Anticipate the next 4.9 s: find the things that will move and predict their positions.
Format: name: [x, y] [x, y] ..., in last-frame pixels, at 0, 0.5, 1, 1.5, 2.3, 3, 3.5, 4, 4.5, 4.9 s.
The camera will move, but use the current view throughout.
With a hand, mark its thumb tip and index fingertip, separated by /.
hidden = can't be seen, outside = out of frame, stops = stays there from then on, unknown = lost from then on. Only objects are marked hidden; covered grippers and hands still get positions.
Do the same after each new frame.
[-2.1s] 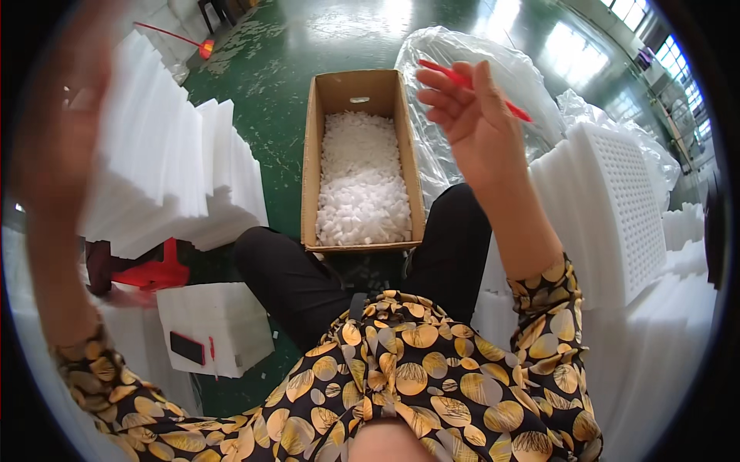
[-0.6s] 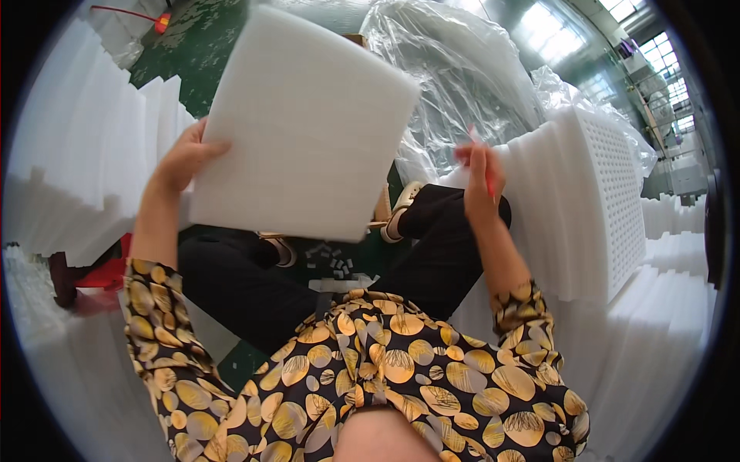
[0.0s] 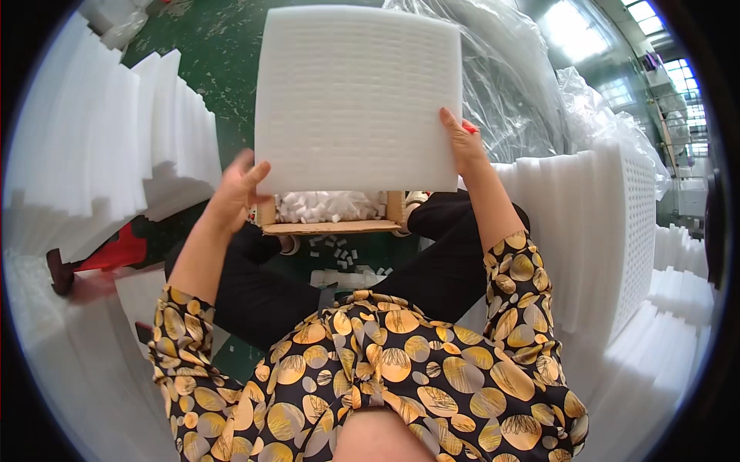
red pen-like tool: [468, 127] [415, 171] [399, 187] [398, 192] [406, 169] [403, 156] [382, 159] [380, 151] [385, 154] [387, 148]
white die-cut foam sheet: [358, 99] [347, 129] stops
left hand: [268, 165]/[254, 149] [290, 191]/[294, 189] [296, 190]/[301, 186] [300, 195]/[303, 190] [300, 198]/[304, 192] [301, 199]/[304, 190] [306, 204]/[308, 192] [310, 206]/[311, 194] [310, 186]/[311, 179] [309, 193]/[310, 182]
right hand: [443, 112]/[438, 120] [408, 153]/[394, 166] [377, 169]/[381, 191] [374, 169]/[383, 189] [385, 158]/[386, 176] [380, 143]/[380, 162] [377, 132]/[380, 152] [360, 137]/[365, 157] [361, 140]/[370, 159] [370, 133]/[374, 154]

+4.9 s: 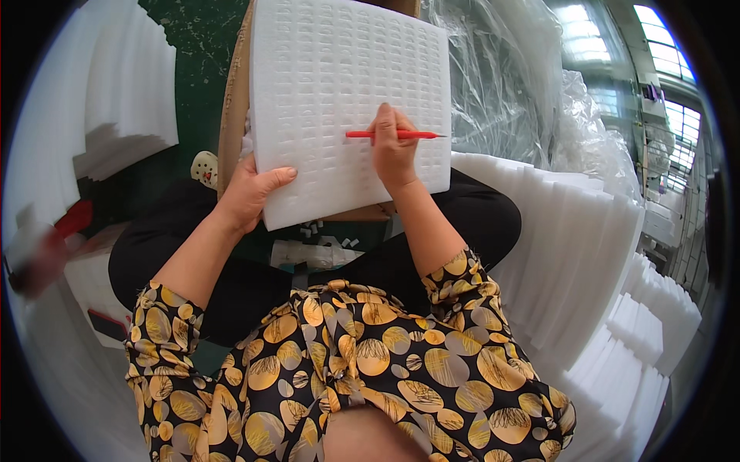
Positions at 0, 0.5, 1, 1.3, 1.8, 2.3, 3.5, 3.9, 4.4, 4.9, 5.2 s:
red pen-like tool: [392, 134] [370, 147] [398, 135] [406, 134] [396, 147] [390, 163] [415, 178] [417, 179] [390, 181] [412, 165] [395, 168]
left hand: [293, 176]/[293, 158] [296, 178]/[295, 159] [293, 176]/[290, 157] [288, 172]/[287, 155] [286, 170]/[285, 154] stops
right hand: [376, 112]/[375, 137] [356, 112]/[360, 135] [383, 111]/[378, 135] [387, 114]/[381, 137] [368, 129]/[368, 151] [367, 141]/[370, 164] [400, 156]/[394, 177] [409, 153]/[400, 178] [389, 154]/[389, 173] [395, 142]/[396, 167] [383, 142]/[389, 165]

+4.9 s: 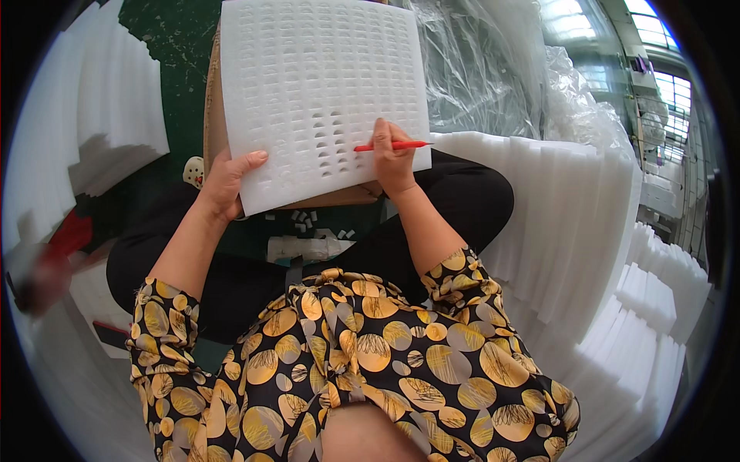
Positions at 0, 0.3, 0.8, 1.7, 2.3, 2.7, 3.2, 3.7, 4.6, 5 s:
red pen-like tool: [391, 146] [374, 150] [401, 135] [365, 129] [401, 108] [396, 102] [373, 99] [350, 99] [345, 110] [346, 120]
right hand: [371, 125]/[374, 149] [358, 126]/[367, 148] [359, 112]/[367, 134] [368, 101]/[370, 126] [389, 87]/[385, 111] [377, 79]/[374, 104] [362, 76]/[361, 103] [334, 75]/[338, 100] [321, 91]/[329, 115] [318, 102]/[330, 125]

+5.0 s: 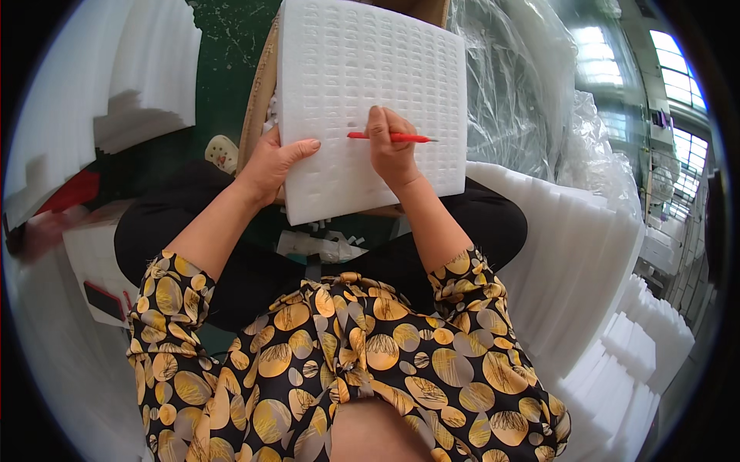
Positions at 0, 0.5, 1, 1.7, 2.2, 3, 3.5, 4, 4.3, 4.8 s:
red pen-like tool: [390, 136] [365, 149] [378, 124] [353, 147] [393, 149] [385, 146] [377, 165] [356, 156] [412, 152] [406, 152]
white die-cut foam sheet: [373, 106] [381, 105] [378, 106] [385, 104] [381, 106] [386, 106] [391, 104] [393, 102] [383, 104] [380, 104]
left hand: [317, 147]/[315, 137] [322, 147]/[322, 132] [325, 157]/[322, 127] [329, 164]/[329, 123] [326, 162]/[323, 130] [327, 158]/[323, 125] [326, 152]/[324, 128] [325, 137]/[326, 127] [317, 145]/[315, 134] [321, 154]/[319, 137]
right hand: [367, 113]/[373, 137] [351, 113]/[358, 134] [352, 102]/[355, 126] [340, 116]/[344, 138] [379, 123]/[372, 147] [378, 120]/[371, 146] [371, 129]/[365, 151] [339, 129]/[343, 148] [405, 127]/[395, 148] [393, 126]/[388, 151]

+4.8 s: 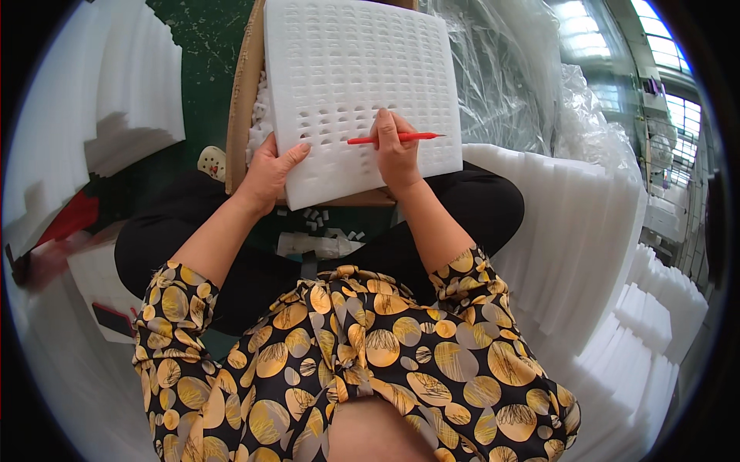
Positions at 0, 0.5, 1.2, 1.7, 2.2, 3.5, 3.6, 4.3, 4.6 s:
red pen-like tool: [393, 139] [390, 133] [356, 164] [343, 148] [381, 153] [392, 157] [389, 160] [377, 164] [385, 149]
white die-cut foam sheet: [363, 95] [366, 95] [373, 95] [371, 94] hidden [365, 95] [368, 97] [372, 97] [384, 68]
left hand: [308, 150]/[306, 134] [311, 152]/[309, 135] [314, 142]/[312, 130] [305, 134]/[308, 128] unknown
right hand: [377, 115]/[375, 140] [378, 110]/[373, 132] [344, 129]/[349, 147] [329, 125]/[332, 146] [372, 127]/[369, 151] [383, 132]/[378, 156] [370, 137]/[370, 159] [348, 142]/[350, 165] [337, 152]/[336, 148]

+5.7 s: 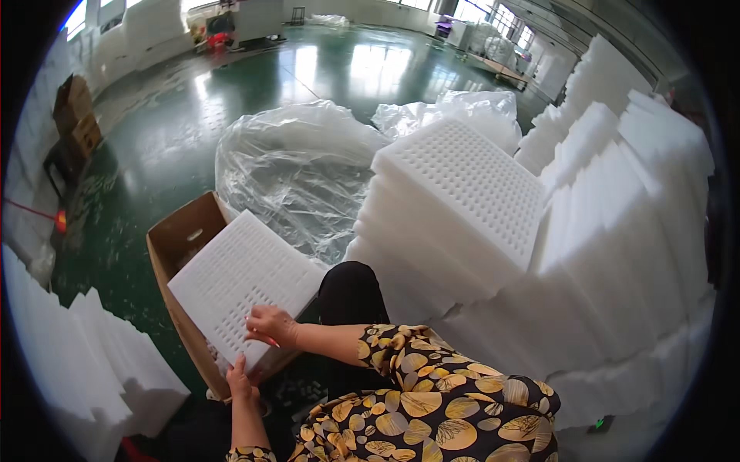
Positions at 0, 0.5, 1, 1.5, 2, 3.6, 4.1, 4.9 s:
red pen-like tool: [261, 338] [256, 336] [284, 304] [274, 347] [263, 343] [292, 290] [285, 295] [273, 299]
white die-cut foam sheet: [245, 284] [243, 285] [248, 288] [245, 299] [240, 297] [254, 310] stops
left hand: [235, 357]/[238, 356] [229, 352]/[233, 352] [246, 359]/[243, 348] [247, 367]/[245, 357] [240, 356]/[240, 350] [220, 348]/[227, 346] [224, 350]/[228, 346] [229, 352]/[230, 348]
right hand: [248, 333]/[255, 328] [260, 349]/[255, 336] [272, 299]/[270, 310] [256, 338]/[271, 342] [243, 340]/[257, 345] [281, 277]/[286, 293] [270, 288]/[279, 301] [256, 294]/[271, 306]

